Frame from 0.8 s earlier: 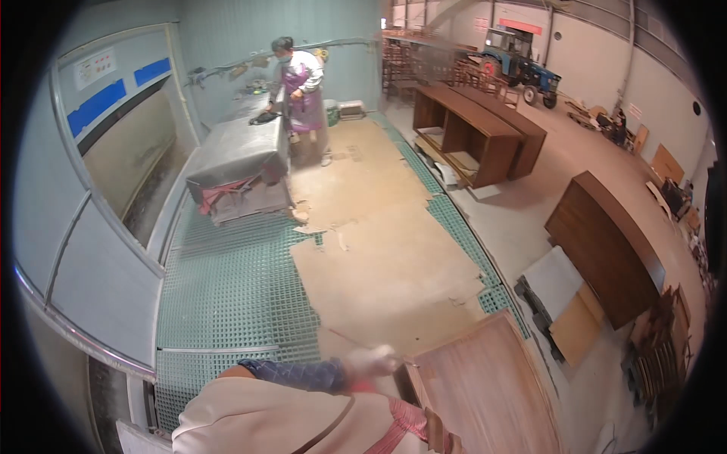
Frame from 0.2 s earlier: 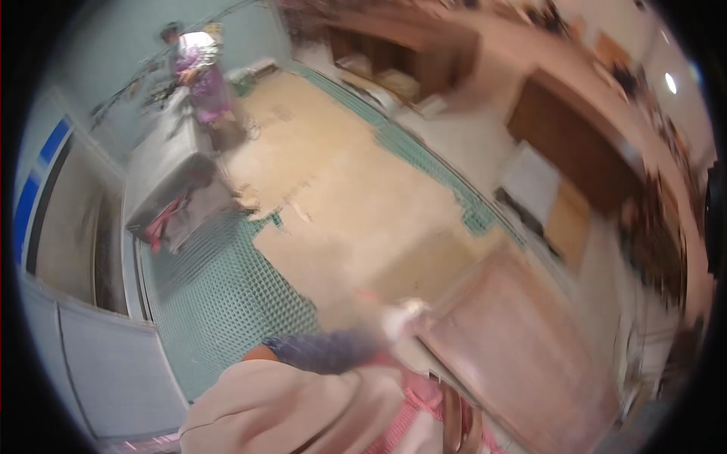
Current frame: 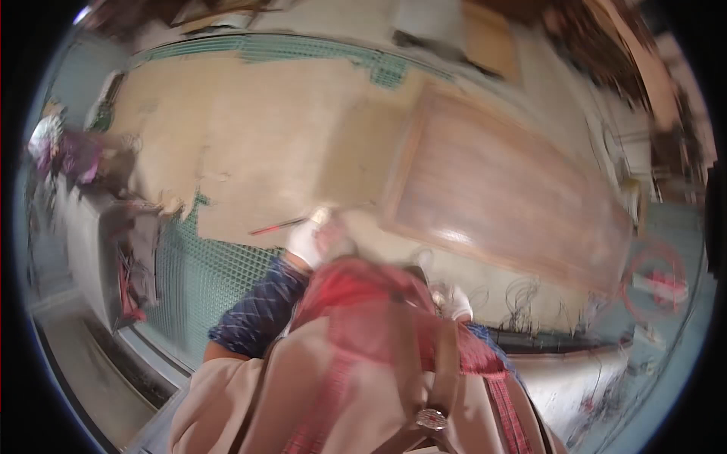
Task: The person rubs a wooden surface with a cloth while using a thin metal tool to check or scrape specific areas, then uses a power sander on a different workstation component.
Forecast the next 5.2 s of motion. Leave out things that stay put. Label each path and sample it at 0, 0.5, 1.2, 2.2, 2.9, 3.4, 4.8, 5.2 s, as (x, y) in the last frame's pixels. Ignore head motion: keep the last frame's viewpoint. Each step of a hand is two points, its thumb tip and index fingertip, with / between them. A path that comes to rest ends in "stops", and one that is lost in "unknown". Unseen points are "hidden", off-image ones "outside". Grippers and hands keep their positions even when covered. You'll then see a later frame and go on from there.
thin red-handled brush: (302, 220) (365, 176) (373, 161) (321, 223) (340, 231) (373, 234) (524, 286) (549, 262)
small stained cloth wad: (438, 299) (420, 236) (419, 234) (415, 174) (498, 260) (369, 298) hidden hidden
left hand: (318, 213)/(330, 210) (380, 173)/(383, 174) (392, 163)/(394, 165) (327, 216)/(331, 218) (349, 233)/(349, 231) (378, 229)/(383, 235) (532, 288)/(532, 287) (556, 264)/(552, 269)
right hand: (431, 295)/(436, 291) (424, 241)/(425, 225) (423, 242)/(424, 225) (414, 178)/(416, 172) (495, 260)/(499, 261) (368, 302)/(371, 292) (473, 336)/(474, 328) (521, 349)/(511, 343)

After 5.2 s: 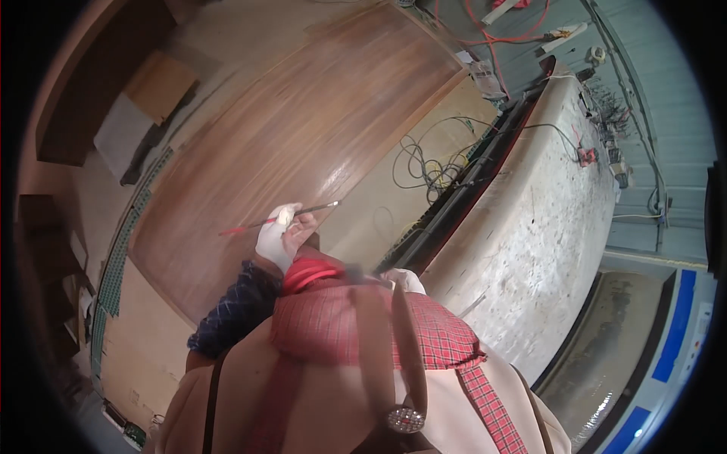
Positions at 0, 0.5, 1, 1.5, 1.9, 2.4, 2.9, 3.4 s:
thin red-handled brush: (279, 218) (322, 130) (388, 90) (399, 84) (407, 79) (364, 105) (411, 87) (415, 107)
small stained cloth wad: hidden hidden (393, 205) (398, 196) (421, 140) (444, 83) hidden hidden
left hand: (285, 209)/(298, 206) (329, 121)/(337, 125) (401, 87)/(402, 92) (415, 86)/(415, 93) (424, 81)/(423, 85) (374, 102)/(375, 104) (429, 90)/(427, 91) (430, 101)/(429, 97)
right hand: (388, 280)/(382, 280) (386, 247)/(380, 242) (394, 215)/(395, 205) (400, 206)/(399, 197) (395, 150)/(393, 141) (447, 83)/(447, 82) (391, 199)/(393, 194) (401, 200)/(403, 197)

